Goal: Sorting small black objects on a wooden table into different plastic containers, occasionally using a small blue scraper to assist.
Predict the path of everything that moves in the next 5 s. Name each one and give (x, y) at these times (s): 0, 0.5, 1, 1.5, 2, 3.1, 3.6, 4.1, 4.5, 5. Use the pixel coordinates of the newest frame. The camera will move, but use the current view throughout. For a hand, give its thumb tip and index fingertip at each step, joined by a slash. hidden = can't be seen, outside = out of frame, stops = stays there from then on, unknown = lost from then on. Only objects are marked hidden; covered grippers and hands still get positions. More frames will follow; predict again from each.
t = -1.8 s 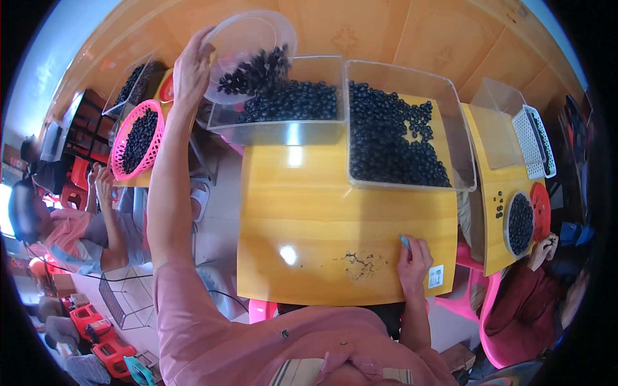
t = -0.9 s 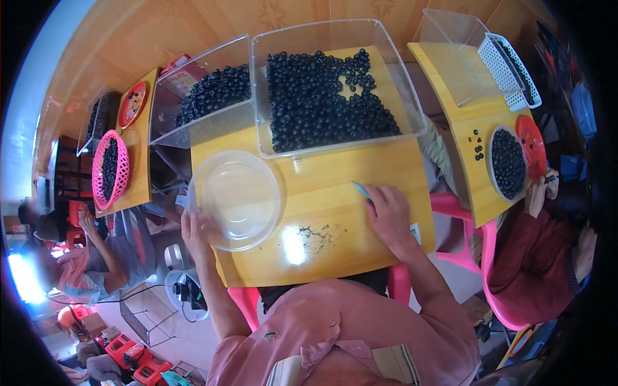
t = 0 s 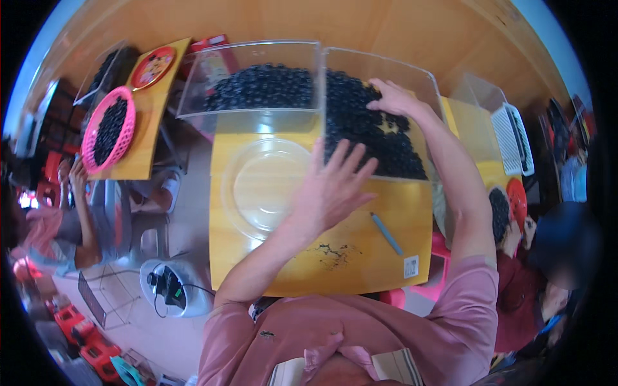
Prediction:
handful of small black objects: hidden hidden hidden (375, 139) (336, 145) (344, 203) (340, 209) (358, 212) stops
left hand: (368, 199)/(373, 161) (363, 184)/(373, 154) (366, 176)/(373, 148) (321, 181)/(323, 154) (288, 215)/(258, 183) (341, 229)/(335, 187) (330, 220)/(331, 184) (338, 224)/(334, 186) (359, 218)/(368, 188) (360, 183)/(367, 151)
right hand: (369, 107)/(371, 82) (359, 134)/(361, 115) (360, 143)/(358, 129) (369, 135)/(365, 126) (335, 139)/(326, 126) (330, 200)/(333, 187) (329, 207)/(331, 195) (347, 224)/(349, 214) (385, 106)/(385, 86) (370, 130)/(379, 116)

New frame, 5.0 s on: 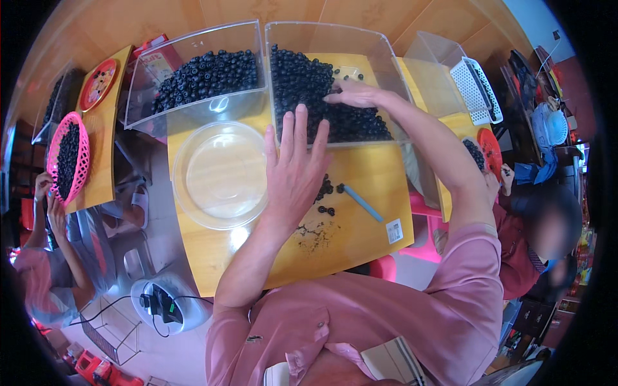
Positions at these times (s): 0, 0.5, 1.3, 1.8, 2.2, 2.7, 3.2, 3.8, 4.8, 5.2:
handful of small black objects: hidden hidden (385, 109) (312, 179) (300, 178) (304, 184) hidden hidden hidden hidden
handful of small black objects: hidden hidden hidden hidden hidden hidden hidden (324, 118) (333, 178) (307, 183)
left hand: (322, 157)/(323, 122) (318, 152)/(319, 117) (306, 207)/(300, 180) (317, 211)/(296, 168) (312, 207)/(284, 166) (305, 205)/(287, 167) (320, 205)/(297, 163) (322, 205)/(293, 163) (322, 210)/(295, 165) (314, 208)/(293, 164)
right hand: (325, 101)/(332, 86) (292, 115)/(297, 101) (367, 117)/(361, 101) (307, 188)/(303, 177) (294, 183)/(294, 173) (305, 205)/(297, 183) (310, 95)/(313, 71) (305, 121)/(296, 101) (324, 189)/(321, 183) (303, 189)/(303, 166)

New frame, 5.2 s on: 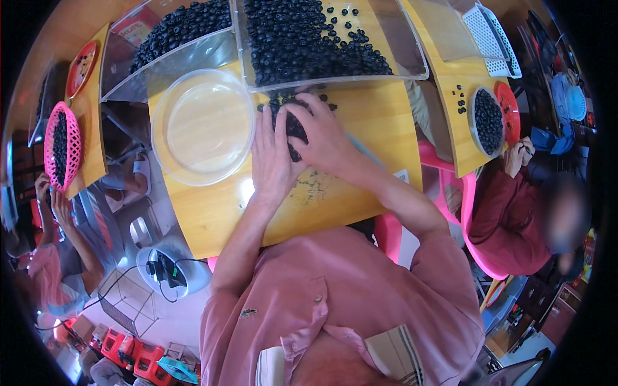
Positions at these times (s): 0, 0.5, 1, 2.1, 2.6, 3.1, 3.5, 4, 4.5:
small blue scraper: (364, 151) (364, 151) (368, 178) (337, 247) (330, 248) (317, 261) (315, 264) (317, 250) (326, 244)
small black bead: hidden hidden hidden (281, 167) (286, 175) (288, 176) (291, 176) (291, 181) (280, 176)
left hand: (309, 155)/(280, 108) (297, 150)/(280, 120) (274, 169)/(263, 154) (285, 172)/(279, 159) (289, 176)/(286, 166) (291, 179)/(285, 165) (293, 179)/(287, 165) (293, 183)/(284, 168) (276, 177)/(272, 169)
right hand: (293, 135)/(291, 109) (358, 144)/(364, 128) (360, 145)/(366, 140) (328, 171)/(313, 169) (329, 171)/(327, 161) (321, 185)/(314, 178) (319, 188)/(313, 180) (320, 182)/(315, 173) (324, 178)/(320, 169)

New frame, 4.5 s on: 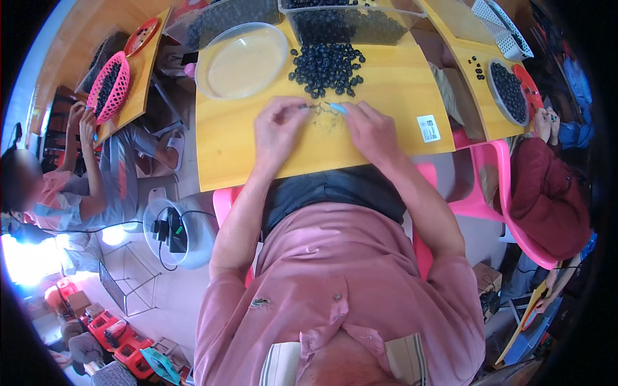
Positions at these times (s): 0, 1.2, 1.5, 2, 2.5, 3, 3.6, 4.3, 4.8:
small black bead: (305, 106) (235, 85) stops
small black bead: hidden hidden hidden hidden (310, 107) (313, 109) (319, 113) (316, 109) (226, 52)
left hand: (301, 109)/(298, 102) (296, 92)/(294, 86) (299, 93)/(297, 84) (293, 95)/(292, 83) (311, 112)/(312, 102) (316, 115)/(312, 99) (322, 118)/(316, 102) (318, 116)/(313, 104) (288, 87)/(289, 73)

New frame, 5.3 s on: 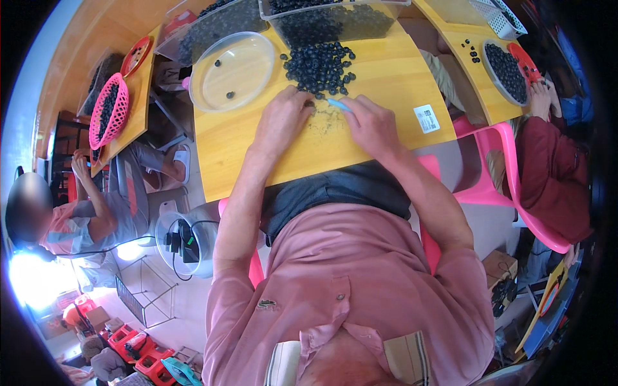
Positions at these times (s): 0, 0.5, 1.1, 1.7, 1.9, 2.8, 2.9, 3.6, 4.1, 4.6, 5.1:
small blue scraper: (340, 105) (339, 106) (330, 117) (327, 116) (332, 108) (338, 107) (338, 106) (338, 108) (331, 114) (332, 110) (330, 115)
small black bead: (309, 103) (313, 113) (314, 112) (314, 114) (313, 113) (230, 63) stops
small black bead: hidden hidden hidden hidden hidden (307, 96) (307, 96) (307, 106) (314, 113) stops
left hand: (310, 109)/(310, 99) (316, 119)/(313, 107) (314, 118)/(308, 105) (317, 120)/(309, 104) (316, 120)/(306, 103) (307, 102)/(300, 95) (308, 102)/(301, 95) (309, 111)/(305, 101) (319, 116)/(313, 101) stops
right hand: (344, 111)/(343, 103) (343, 113)/(342, 104) (340, 120)/(337, 114) (341, 120)/(336, 113) (345, 115)/(339, 108) (346, 114)/(340, 105) (346, 114)/(340, 104) (346, 113)/(341, 105) (343, 118)/(339, 110) stops

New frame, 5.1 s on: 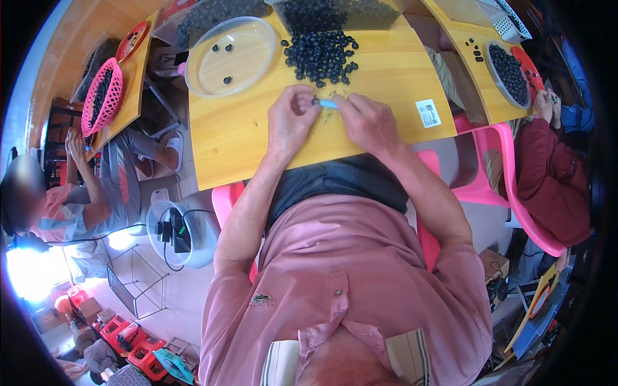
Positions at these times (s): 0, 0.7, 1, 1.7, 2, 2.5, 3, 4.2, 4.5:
small black bead: (316, 101) (317, 101) (312, 99) (211, 54) stops
small black bead: hidden hidden hidden hidden (306, 77) (293, 90) hidden (313, 97) (315, 97)
left hand: (319, 106)/(311, 91) (319, 105)/(310, 93) (311, 102)/(308, 93) (300, 80)/(294, 74) (306, 82)/(300, 72) (296, 93)/(296, 86) (291, 95)/(292, 87) (315, 100)/(312, 91) (317, 102)/(313, 89)

